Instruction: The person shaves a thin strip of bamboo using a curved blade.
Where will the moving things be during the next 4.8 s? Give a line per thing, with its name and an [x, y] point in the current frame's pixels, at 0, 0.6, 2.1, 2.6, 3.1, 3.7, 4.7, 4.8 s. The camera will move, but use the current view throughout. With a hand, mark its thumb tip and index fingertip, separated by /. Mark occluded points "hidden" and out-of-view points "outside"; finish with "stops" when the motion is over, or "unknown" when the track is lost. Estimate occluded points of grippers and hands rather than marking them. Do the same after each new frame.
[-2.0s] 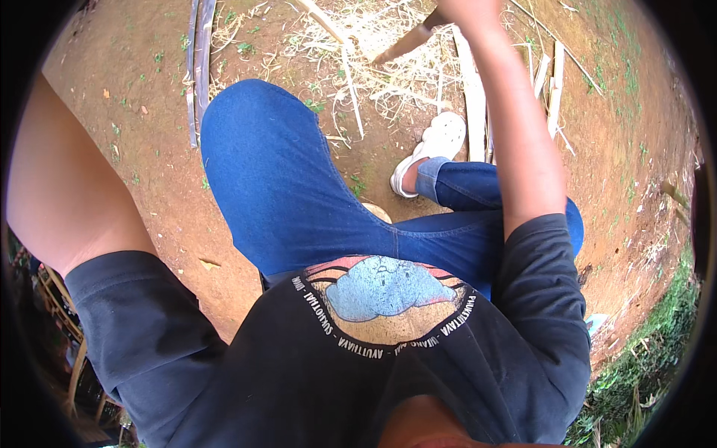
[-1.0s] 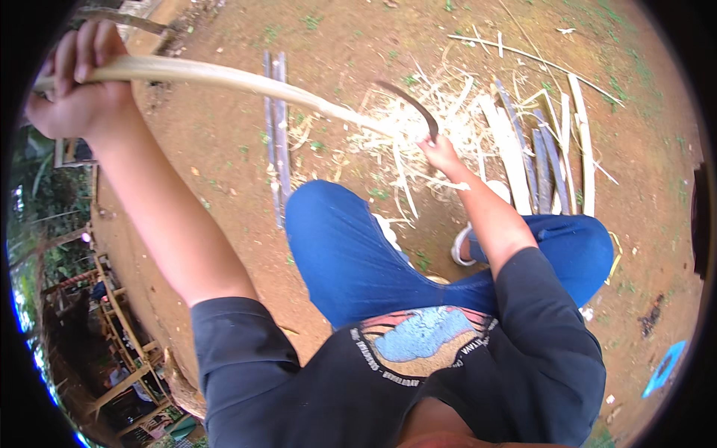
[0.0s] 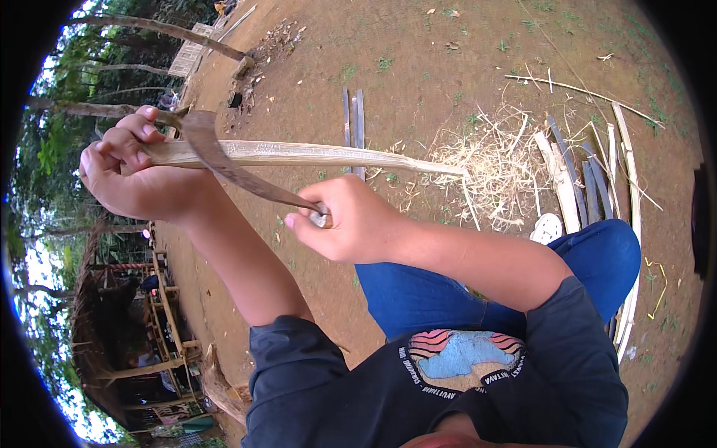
long bamboo strip: [297, 153] [311, 144] [276, 137] [286, 128] [308, 134] [331, 149] [283, 142] [274, 146]
curved blade with wooden handle: [258, 186] [217, 196] [262, 159] [257, 153] [453, 177] [471, 176] [464, 169] [433, 177]
left hand: [90, 156]/[115, 149] [97, 148]/[121, 140] [96, 152]/[107, 130] [96, 129]/[117, 119] [110, 128]/[126, 125] [342, 129]/[351, 125] [127, 163]/[155, 159] [121, 172]/[148, 169]
right hand: [298, 222]/[316, 227] [288, 223]/[311, 226] [298, 197]/[331, 202] [295, 188]/[305, 190] [455, 200]/[462, 202] [468, 196]/[472, 198] [473, 189]/[480, 199] [464, 194]/[470, 199]

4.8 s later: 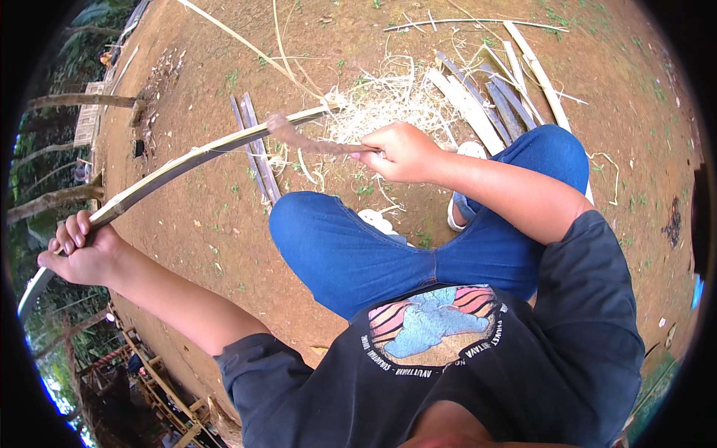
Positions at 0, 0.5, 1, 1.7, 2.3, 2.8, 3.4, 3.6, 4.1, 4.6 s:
long bamboo strip: [159, 177] [166, 162] [158, 146] [153, 139] [161, 140] [152, 137] [152, 129] [161, 129] [214, 147] [231, 157]
curved blade with wooden handle: [325, 147] [371, 91] [366, 98] [394, 85] [287, 125] [341, 95] [346, 96] [346, 95] [311, 65] [301, 102]
left hand: [41, 262]/[59, 249] [34, 271]/[49, 256] [26, 268]/[39, 251] unknown
right hand: [363, 151]/[374, 155] [380, 115]/[393, 132] [379, 113]/[388, 127] [397, 96]/[401, 108] [314, 149]/[337, 152] [349, 124]/[360, 129] [358, 126]/[367, 129] [348, 124]/[361, 129] [317, 122]/[321, 119] [328, 144]/[331, 144]

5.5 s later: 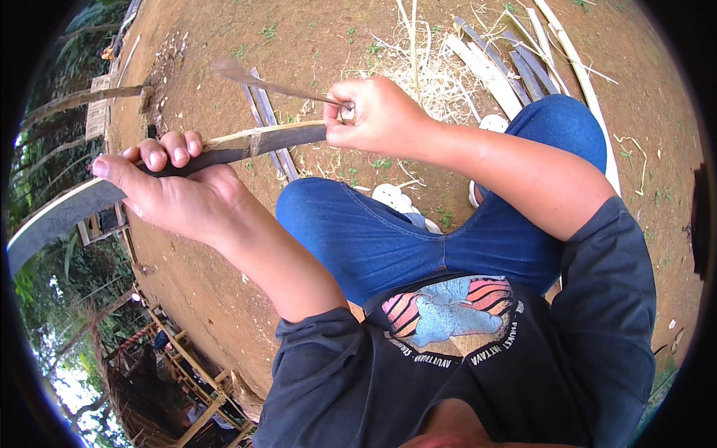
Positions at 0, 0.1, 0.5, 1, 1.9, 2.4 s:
long bamboo strip: [230, 149] [235, 146] [236, 151] [233, 137] [247, 139] [243, 145]
curved blade with wooden handle: [297, 93] [302, 92] [401, 81] [316, 117] [358, 148] [363, 133]
left hand: [95, 174]/[132, 157] [99, 165]/[140, 152] [159, 135]/[194, 143] [205, 127]/[230, 131] [202, 137]/[231, 140] [202, 142]/[225, 145]
right hand: [333, 132]/[340, 126] [333, 131]/[341, 125] [339, 30]/[341, 37] [329, 139]/[344, 151] [363, 162]/[370, 168] [367, 164]/[377, 170]

